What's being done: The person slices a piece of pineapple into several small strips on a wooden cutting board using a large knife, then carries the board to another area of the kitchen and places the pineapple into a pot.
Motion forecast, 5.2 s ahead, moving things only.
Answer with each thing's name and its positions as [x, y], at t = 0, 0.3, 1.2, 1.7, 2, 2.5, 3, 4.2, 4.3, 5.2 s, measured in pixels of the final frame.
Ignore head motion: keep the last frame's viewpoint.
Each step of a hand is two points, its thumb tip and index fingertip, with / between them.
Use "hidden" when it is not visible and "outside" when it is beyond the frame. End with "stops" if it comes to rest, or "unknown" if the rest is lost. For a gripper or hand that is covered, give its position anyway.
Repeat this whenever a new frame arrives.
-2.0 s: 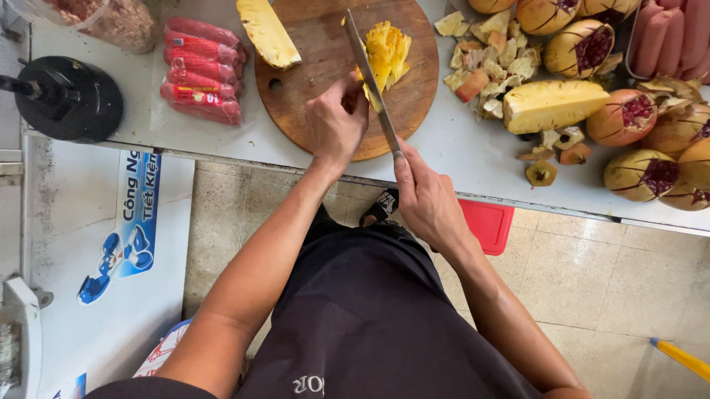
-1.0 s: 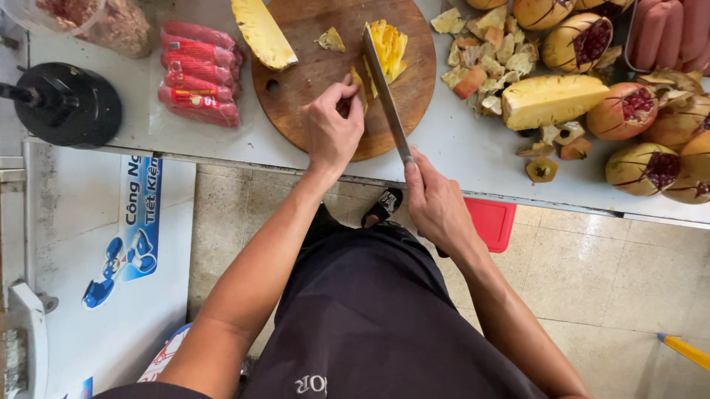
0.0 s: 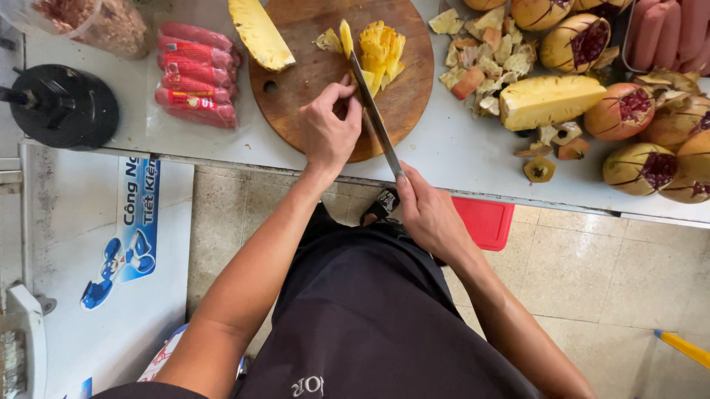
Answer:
large kitchen knife: [379, 131] [385, 127] [380, 116] [374, 120] [375, 132] [387, 122] [352, 107] [369, 104] [371, 108] [379, 117]
small pineapple chunk: [354, 84] [353, 85] [358, 88] [357, 89] [354, 89] [354, 82] [307, 97] [356, 78] stops
left hand: [353, 95]/[351, 89] [352, 95]/[351, 88] [355, 91]/[354, 89] [357, 89]/[354, 91] [356, 92]/[353, 90] [356, 97]/[353, 89] [294, 95]/[289, 91] [357, 89]/[351, 80] [356, 90]/[351, 79] [354, 91]/[349, 74]
right hand: [397, 171]/[392, 150] [410, 178]/[404, 157] [403, 177]/[399, 153] [391, 172]/[390, 148] [390, 175]/[388, 150] [411, 177]/[406, 158] [379, 147]/[374, 139] [391, 163]/[389, 139] [390, 162]/[389, 135] [398, 167]/[397, 147]

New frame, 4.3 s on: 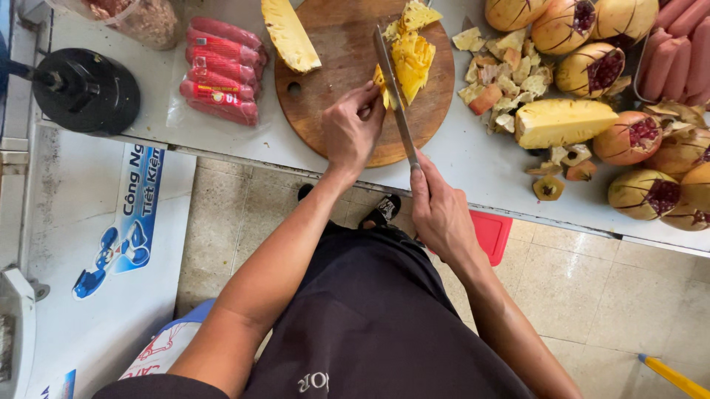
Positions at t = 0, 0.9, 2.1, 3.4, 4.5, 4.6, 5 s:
large kitchen knife: [399, 115] [405, 124] [402, 114] [413, 118] [407, 129] [401, 115] [401, 116]
right hand: [415, 168]/[413, 143] [422, 174]/[419, 155] [419, 170]/[417, 147] [430, 174]/[427, 155] [416, 171]/[414, 146] [412, 164]/[408, 138] [420, 175]/[415, 155]

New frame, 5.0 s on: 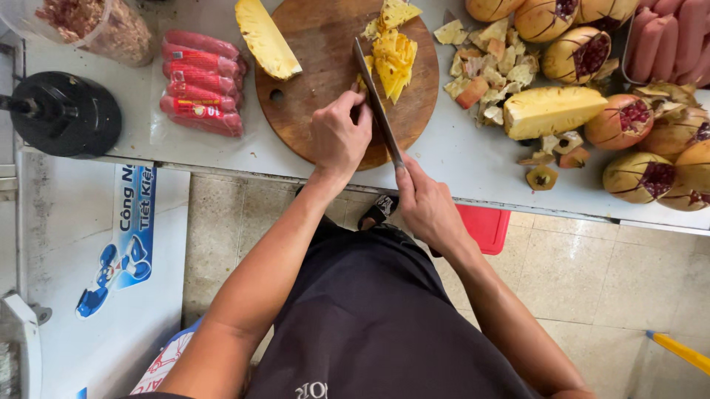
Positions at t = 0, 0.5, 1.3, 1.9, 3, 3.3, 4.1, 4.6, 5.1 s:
large kitchen knife: [382, 119] [380, 112] [387, 140] [399, 123] [378, 106] [376, 106] [377, 108] [383, 129] [386, 110]
left hand: [366, 101]/[362, 100] [367, 103]/[365, 96] [365, 102]/[360, 100] [364, 100]/[359, 97] [364, 92]/[362, 84] stops
right hand: [404, 178]/[400, 156] [400, 170]/[396, 142] [400, 180]/[397, 154] [415, 170]/[412, 148] [397, 164]/[394, 140] [392, 160]/[388, 134] [397, 169]/[394, 144] [392, 167]/[389, 144] [401, 165]/[401, 141]

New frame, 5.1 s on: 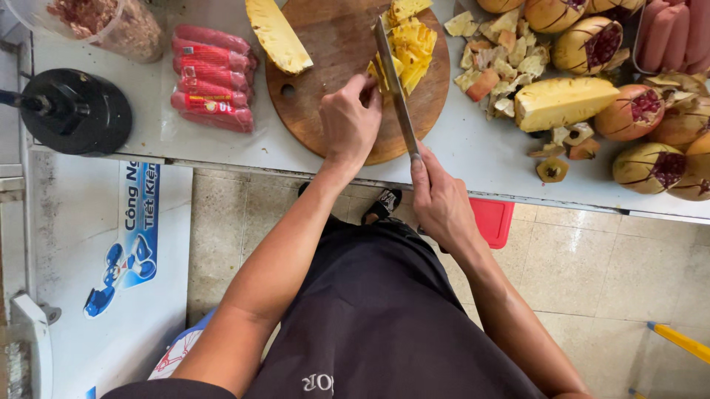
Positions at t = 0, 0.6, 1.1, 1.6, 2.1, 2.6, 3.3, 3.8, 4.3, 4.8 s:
large kitchen knife: [399, 104] [384, 88] [394, 120] [401, 126] [393, 113] [391, 113] [384, 98] [402, 134] [390, 115] [393, 128]
right hand: [414, 160]/[413, 136] [406, 157]/[402, 135] [410, 166]/[406, 147] [418, 177]/[414, 156] [413, 170]/[410, 147] [412, 173]/[410, 149] [406, 163]/[402, 140] [419, 178]/[416, 159] [409, 171]/[405, 147] [407, 175]/[405, 151]

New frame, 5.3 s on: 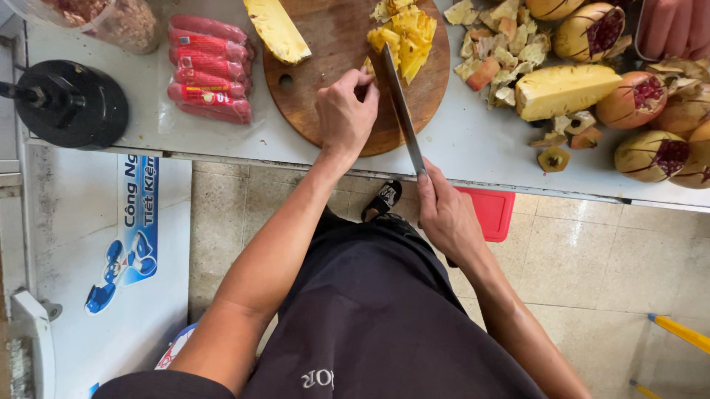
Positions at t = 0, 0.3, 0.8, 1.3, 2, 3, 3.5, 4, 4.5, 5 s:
large kitchen knife: [407, 126] [393, 109] [385, 104] [398, 126] [393, 119] [393, 110] [388, 112] [384, 102] [396, 117] [388, 122]
right hand: [424, 179]/[421, 159] [411, 169]/[408, 145] [406, 165]/[402, 141] [417, 177]/[415, 158] [411, 175]/[409, 154] [411, 167]/[408, 142] [407, 168]/[404, 145] [398, 152]/[395, 133] [416, 171]/[411, 148] [409, 173]/[404, 153]

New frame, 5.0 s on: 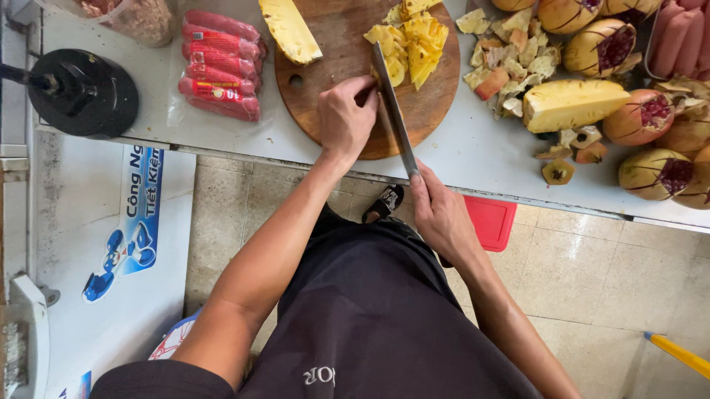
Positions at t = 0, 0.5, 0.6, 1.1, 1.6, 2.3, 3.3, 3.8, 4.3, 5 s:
large kitchen knife: [397, 124] [396, 114] [395, 119] [411, 124] [395, 114] [442, 114] [517, 92] [490, 91] [427, 139] [434, 127]
pile of pineapple slices: [414, 45] [414, 45] [414, 45] [414, 45] [414, 45] [441, 52] [446, 57] [435, 65] stops
long peeled pineapple wedge: [290, 29] [290, 29] [290, 29] [290, 29] [290, 29] [290, 29] [290, 29] [290, 29] [303, 27] [359, 90]
left hand: [373, 89]/[373, 76] [368, 91]/[373, 80] [364, 94]/[371, 84] [374, 91]/[374, 81] [365, 94]/[371, 83] [421, 99]/[417, 65] [406, 60]/[404, 29] [392, 62]/[385, 41] [299, 15]/[267, 1] [359, 78]/[350, 48]
right hand: [416, 176]/[412, 156] [415, 171]/[412, 150] [413, 170]/[410, 149] [427, 175]/[423, 154] [407, 163]/[403, 142] [441, 169]/[461, 133] [519, 151]/[532, 127] [509, 144]/[510, 119] [462, 180]/[450, 163] [450, 183]/[444, 168]

